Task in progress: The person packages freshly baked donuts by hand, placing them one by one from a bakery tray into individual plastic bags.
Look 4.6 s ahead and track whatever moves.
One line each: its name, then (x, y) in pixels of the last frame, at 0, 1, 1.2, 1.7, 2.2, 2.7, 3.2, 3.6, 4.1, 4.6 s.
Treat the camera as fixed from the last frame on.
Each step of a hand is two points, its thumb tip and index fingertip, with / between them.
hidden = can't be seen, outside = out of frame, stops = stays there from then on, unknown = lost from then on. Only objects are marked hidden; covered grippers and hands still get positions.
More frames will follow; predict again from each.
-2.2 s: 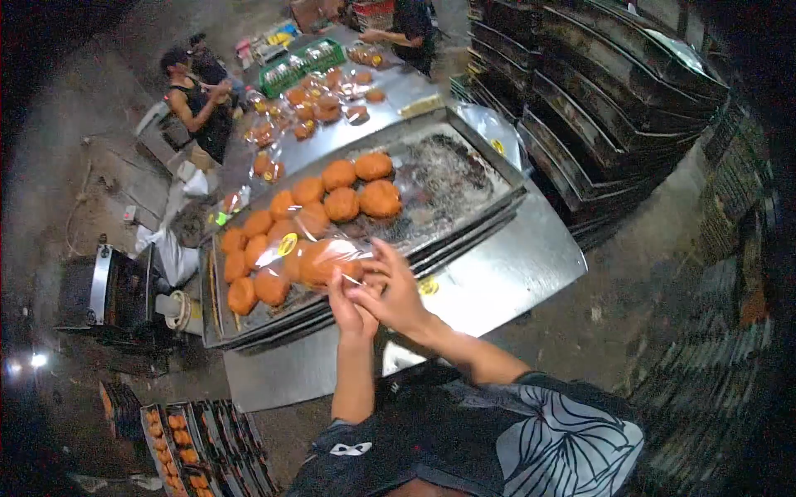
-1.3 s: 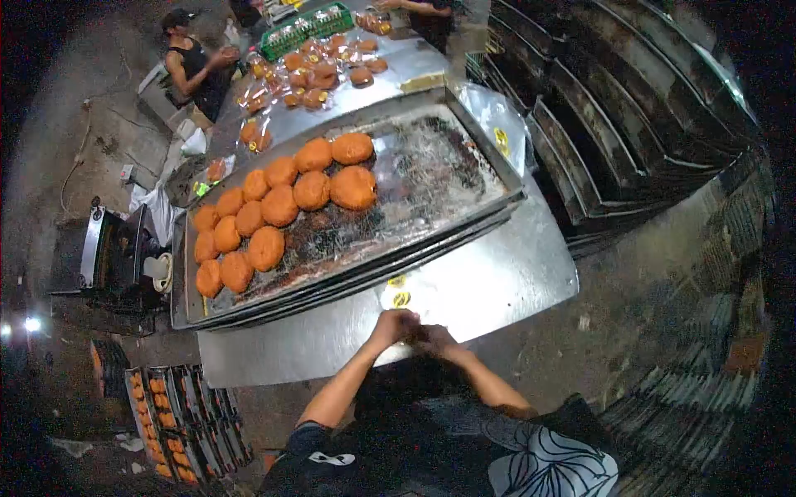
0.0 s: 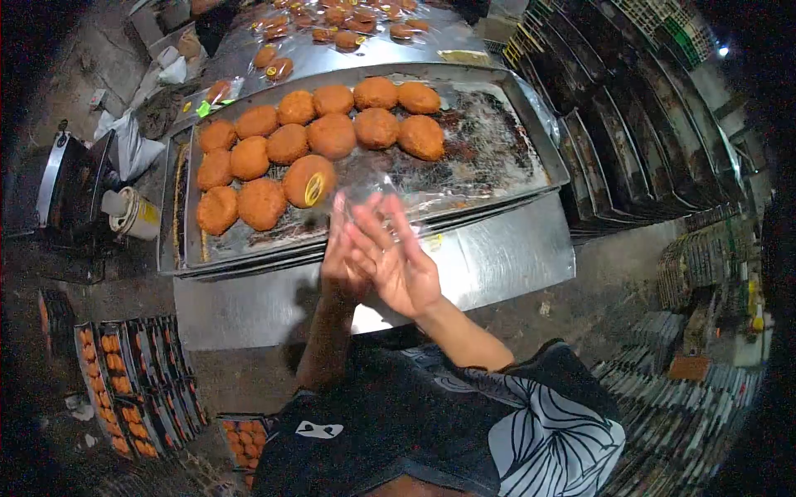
round golden donut: (422, 137) (312, 196) (345, 222) (379, 220) hidden hidden hidden hidden hidden hidden
round golden donut: (310, 181) (310, 181) (310, 181) (310, 181) (310, 181) (310, 181) (310, 181) (270, 237) (315, 223) hidden
clear plastic bag with yellow label: (351, 201) (234, 219) (281, 222) (397, 224) hidden hidden hidden hidden hidden hidden
clear plastic bag with yellow label: hidden hidden hidden hidden (434, 272) (459, 268) (268, 249) (185, 262) (318, 225) hidden
left hand: (350, 234)/(355, 200) (235, 232)/(246, 189) (304, 226)/(303, 187) (399, 235)/(413, 227) (441, 297)/(436, 291) (478, 300)/(470, 297) (271, 253)/(272, 234) (188, 271)/(189, 247) (335, 250)/(354, 239) (410, 295)/(415, 294)
right hand: (420, 226)/(389, 196) (330, 251)/(322, 221) (365, 268)/(391, 215) (430, 258)/(453, 217) (450, 306)/(445, 294) (480, 301)/(481, 301) (326, 253)/(309, 229) (277, 251)/(267, 201) (354, 260)/(387, 225) (424, 303)/(421, 294)

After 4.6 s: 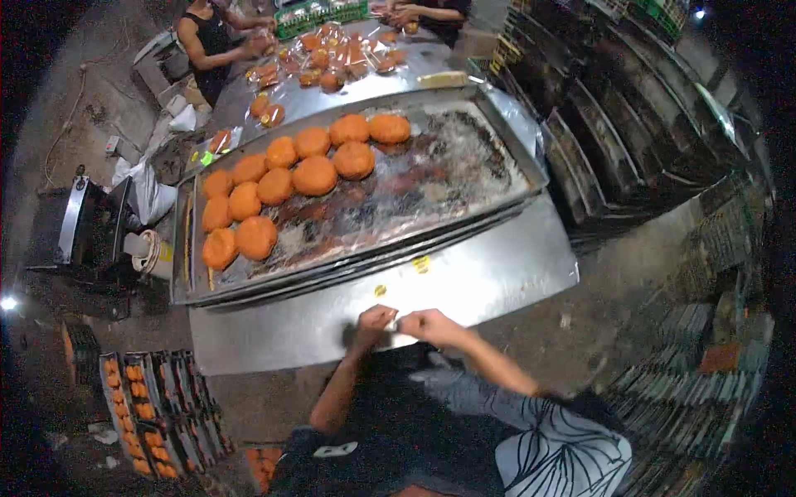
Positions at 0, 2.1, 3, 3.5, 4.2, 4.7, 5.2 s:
round golden donut: (216, 212) (326, 214) hidden hidden hidden hidden hidden
round golden donut: (256, 236) (256, 236) (256, 236) (256, 236) (272, 239) (285, 239) (345, 222)
clear plastic bag with yellow label: (384, 306) (315, 215) hidden hidden hidden hidden hidden
clear plastic bag with yellow label: hidden hidden (434, 278) (239, 256) (172, 271) (221, 251) (341, 222)
left hand: (396, 316)/(401, 315) (357, 279)/(358, 267) (465, 299)/(463, 300) (261, 288)/(262, 269) (164, 281)/(175, 264) (245, 259)/(231, 235) (392, 287)/(392, 265)
right hand: (400, 322)/(400, 314) (346, 207)/(349, 197) (461, 309)/(457, 311) (268, 250)/(250, 242) (257, 256)/(258, 226) (276, 274)/(275, 227) (383, 226)/(385, 223)

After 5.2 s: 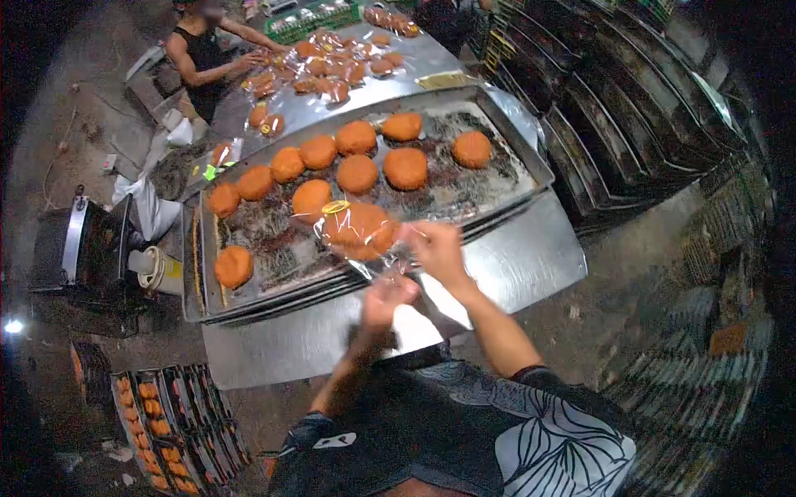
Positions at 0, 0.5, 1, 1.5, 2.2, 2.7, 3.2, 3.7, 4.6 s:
round golden donut: (224, 199) (224, 199) (224, 199) (224, 199) (224, 199) (224, 199) (224, 199) (229, 205) (311, 235)
clear plastic bag with yellow label: hidden hidden hidden hidden hidden (419, 284) (283, 228) (181, 335) (304, 224)
left hand: (414, 293)/(411, 271) (436, 306)/(436, 301) (450, 291)/(452, 289) (244, 291)/(233, 278) (391, 255)/(379, 212) (408, 292)/(409, 289) (335, 281)/(327, 271) (170, 342)/(170, 331) (304, 244)/(330, 227)
right hand: (402, 234)/(403, 230) (464, 323)/(460, 319) (449, 304)/(451, 292) (250, 275)/(248, 273) (442, 280)/(437, 278) (426, 311)/(417, 302) (328, 232)/(308, 220) (227, 223)/(221, 203) (316, 255)/(342, 202)

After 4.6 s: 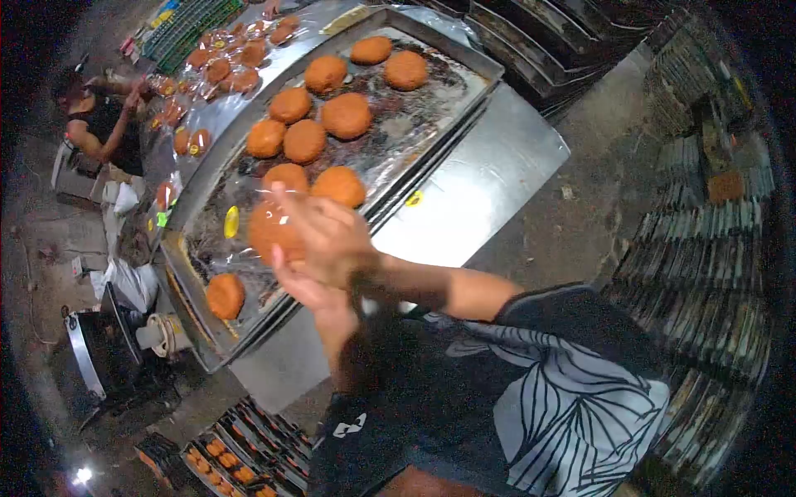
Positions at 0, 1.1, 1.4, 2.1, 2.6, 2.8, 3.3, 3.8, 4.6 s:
round golden donut: (338, 189) (338, 189) (338, 189) (338, 189) (304, 197) (279, 277) (338, 200) hidden hidden
clear plastic bag with yellow label: hidden (429, 208) (422, 223) (364, 190) (235, 314) (255, 276) (335, 206) hidden hidden
clear plastic bag with yellow label: hidden hidden hidden hidden hidden hidden hidden (426, 222) (293, 277)
left hand: (272, 246)/(291, 214) (461, 232)/(459, 230) (447, 243)/(443, 240) (400, 245)/(370, 228) (227, 348)/(224, 326) (251, 302)/(240, 287) (393, 238)/(384, 220) (454, 247)/(442, 238) (281, 283)/(282, 264)
right hand: (289, 252)/(288, 184) (465, 252)/(463, 247) (475, 269)/(471, 263) (435, 185)/(374, 182) (304, 227)/(291, 185) (307, 297)/(257, 260) (373, 189)/(369, 176) (472, 252)/(465, 249) (320, 279)/(298, 259)

